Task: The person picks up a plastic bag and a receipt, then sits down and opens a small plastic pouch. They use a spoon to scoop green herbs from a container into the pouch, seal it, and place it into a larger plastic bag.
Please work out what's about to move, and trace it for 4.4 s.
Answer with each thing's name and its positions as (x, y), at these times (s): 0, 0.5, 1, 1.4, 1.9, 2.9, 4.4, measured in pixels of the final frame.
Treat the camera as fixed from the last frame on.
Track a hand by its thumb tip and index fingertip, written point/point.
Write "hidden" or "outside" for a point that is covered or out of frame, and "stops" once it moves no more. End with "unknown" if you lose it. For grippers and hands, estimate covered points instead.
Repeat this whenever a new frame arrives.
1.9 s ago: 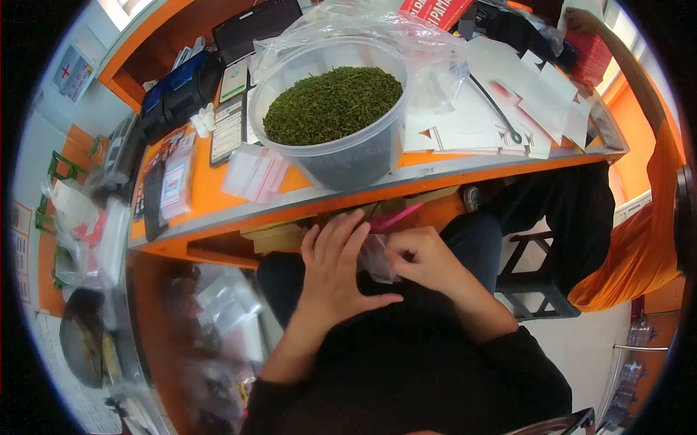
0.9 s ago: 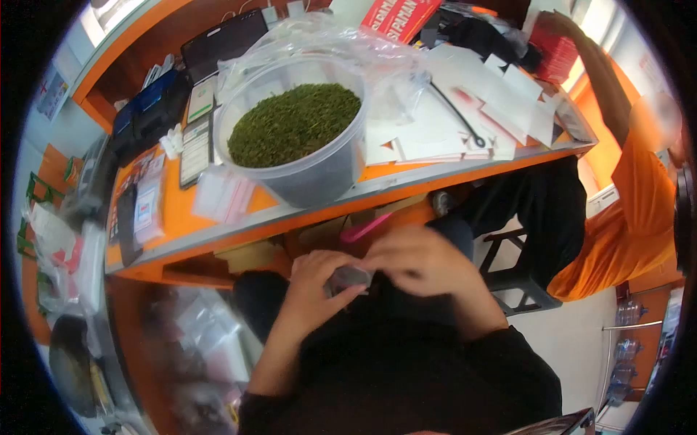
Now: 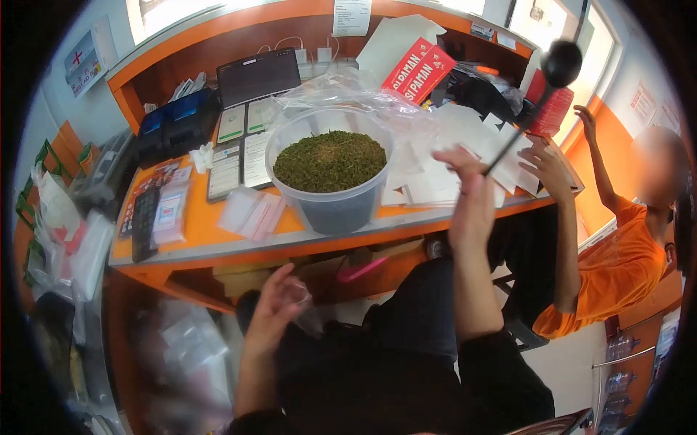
clear plastic tub of green herbs: (330, 171) (332, 173) (427, 317) (415, 330) (300, 357) stops
black long-handled spoon: (525, 123) (467, 86) (559, 273) (495, 307) (490, 291) (457, 303) (285, 331)
small clear zip pouch: (304, 307) (260, 344) (347, 292) (414, 259) (426, 259) (420, 261) (316, 283)
left hand: (298, 306)/(290, 267) (243, 340)/(243, 301) (349, 293)/(346, 270) (422, 268)/(424, 246) (432, 269)/(438, 246) (427, 268)/(429, 251) (323, 293)/(330, 276)
right hand: (480, 172)/(454, 166) (412, 140)/(395, 152) (519, 304)/(497, 308) (475, 331)/(463, 332) (528, 304)/(526, 300) (466, 325)/(470, 305) (308, 328)/(297, 321)

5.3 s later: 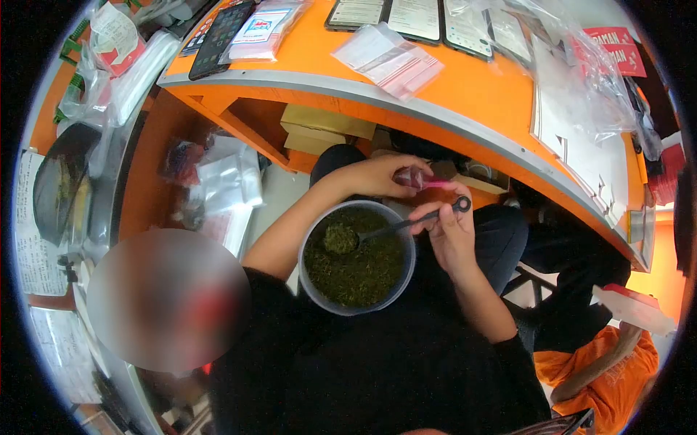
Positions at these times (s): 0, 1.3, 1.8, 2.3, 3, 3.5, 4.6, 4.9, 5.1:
black long-handled spoon: (397, 225) (479, 206) (447, 199) (468, 193) (458, 229) (377, 258) stops
small clear zip pouch: (409, 177) (408, 184) (412, 179) (406, 175) (388, 172) (399, 171) (416, 202) (416, 209) (421, 212)
left hand: (413, 197)/(431, 176) (411, 202)/(430, 173) (420, 199)/(432, 170) (418, 195)/(430, 162) (400, 179)/(423, 151) (398, 161)/(404, 164) (417, 202)/(413, 200) (414, 202)/(410, 198) (418, 200)/(418, 198)
right hand: (452, 202)/(442, 185) (527, 216)/(536, 202) (463, 209)/(463, 190) (516, 207)/(519, 197) (526, 239)/(525, 223) (441, 268)/(432, 232) (427, 212)/(433, 209) (432, 214)/(437, 215) (446, 216)/(450, 216)

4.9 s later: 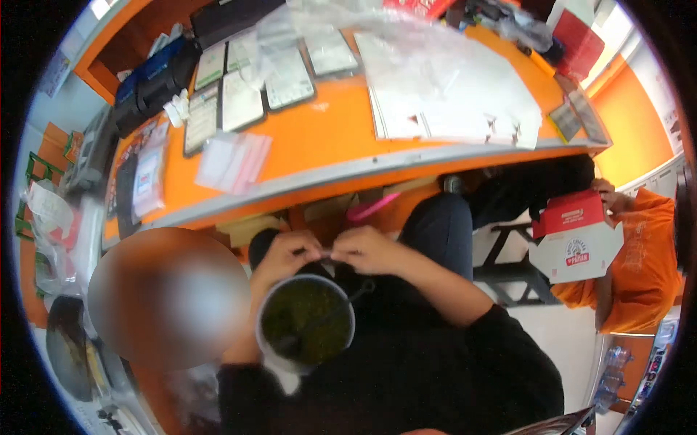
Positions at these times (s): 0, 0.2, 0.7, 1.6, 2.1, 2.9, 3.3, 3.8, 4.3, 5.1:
small clear zip pouch: (327, 260) (331, 260) (331, 187) (316, 241) (334, 163) (368, 40) stops
small clear zip pouch: hidden hidden hidden hidden hidden (240, 139) (253, 128) (333, 245) (330, 258) (323, 231)
large clear plastic bag: (370, 46) (370, 46) (370, 46) (370, 46) (361, 17) (378, 47) stops
left hand: (320, 256)/(316, 254) (320, 254)/(320, 252) (294, 248)/(300, 238) (288, 249)/(300, 246) (283, 237)/(292, 221) (308, 248)/(311, 241) (308, 249)/(310, 243) (326, 250)/(328, 250) (323, 253)/(321, 251) (332, 249)/(329, 216)
right hand: (336, 259)/(343, 256) (344, 256)/(350, 253) (319, 175)/(321, 179) (320, 242)/(319, 236) (352, 68)/(324, 33) (267, 166)/(260, 164) (291, 137)/(282, 129) (331, 253)/(341, 249) (330, 254)/(333, 248) (335, 239)/(333, 230)

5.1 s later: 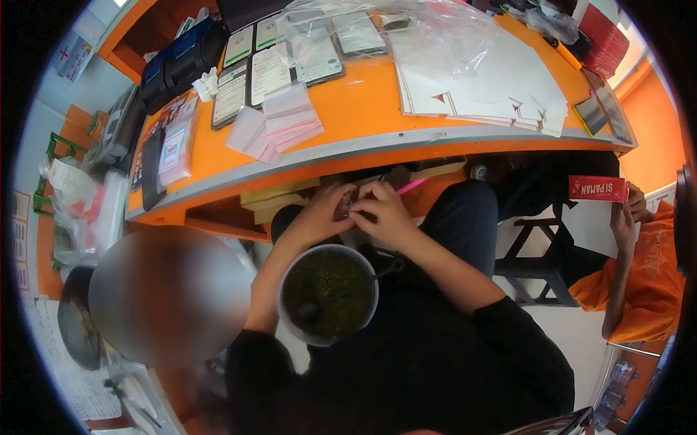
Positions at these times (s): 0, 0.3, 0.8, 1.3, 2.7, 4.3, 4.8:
black long-handled spoon: (352, 287) (352, 287) (352, 298) (379, 270) (367, 256) hidden hidden
small clear zip pouch: (346, 206) (340, 211) (331, 199) (327, 202) (322, 200) hidden hidden
left hand: (355, 223)/(354, 191) (349, 220)/(347, 192) (346, 207)/(333, 192) (341, 209)/(334, 191) (334, 206)/(328, 181) (333, 215)/(341, 200) (342, 220)/(339, 216)
right hand: (358, 214)/(357, 204) (358, 231)/(346, 213) (380, 303)/(366, 292) (393, 265)/(381, 265) (387, 218)/(379, 213) (355, 219)/(354, 217) (361, 229)/(364, 225)

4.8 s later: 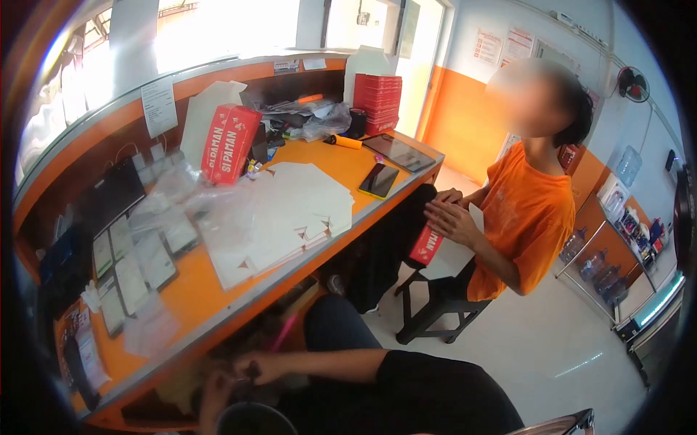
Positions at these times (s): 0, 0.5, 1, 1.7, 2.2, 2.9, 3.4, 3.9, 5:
black long-handled spoon: hidden hidden hidden hidden (213, 403) (207, 377) (164, 396) (171, 387) (229, 423)
left hand: (233, 381)/(229, 379) (240, 392)/(231, 370) (245, 387)/(235, 374) (231, 377)/(219, 362) (232, 381)/(216, 363) (235, 383)/(215, 361) (230, 379)/(213, 360) (225, 378)/(211, 357) (213, 369)/(219, 364)
right hand: (246, 381)/(246, 378) (242, 381)/(234, 381) (245, 382)/(228, 384) (257, 380)/(242, 376) (273, 356)/(259, 339) (278, 329)/(272, 309) (230, 360)/(215, 349) (239, 342)/(233, 334) (256, 384)/(247, 381)

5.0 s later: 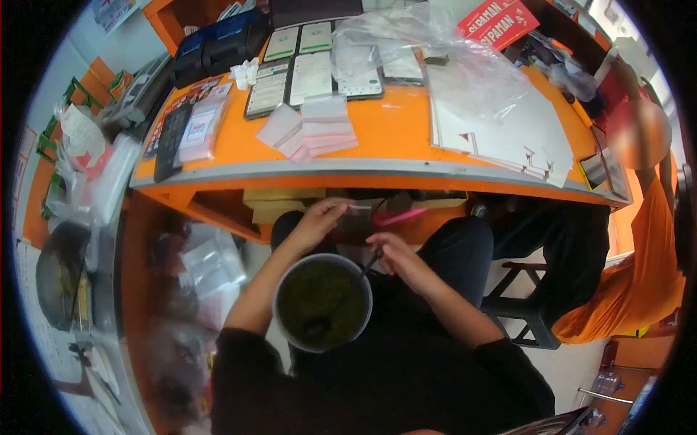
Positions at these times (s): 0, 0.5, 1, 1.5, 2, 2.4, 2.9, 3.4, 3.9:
small clear zip pouch: (355, 214) (365, 231) (362, 230) (359, 232) (397, 191) hidden hidden hidden hidden
large clear plastic bag: (436, 59) (436, 59) (436, 59) (436, 59) (436, 59) (445, 45) (598, 91) (571, 107) (569, 111)
left hand: (343, 209)/(352, 208) (360, 225)/(364, 222) (356, 228)/(355, 225) (351, 223)/(351, 223) (348, 227)/(351, 220) (346, 236)/(350, 232) (354, 238)/(359, 235) (347, 249)/(352, 243) (356, 250)/(363, 243)
right hand: (380, 254)/(372, 244) (371, 231)/(374, 227) (371, 229)/(372, 224) (369, 226)/(371, 221) (432, 177)/(423, 175) (449, 72)/(450, 36) (591, 42)/(600, 24) (582, 119)/(585, 113) (433, 148)/(423, 132)

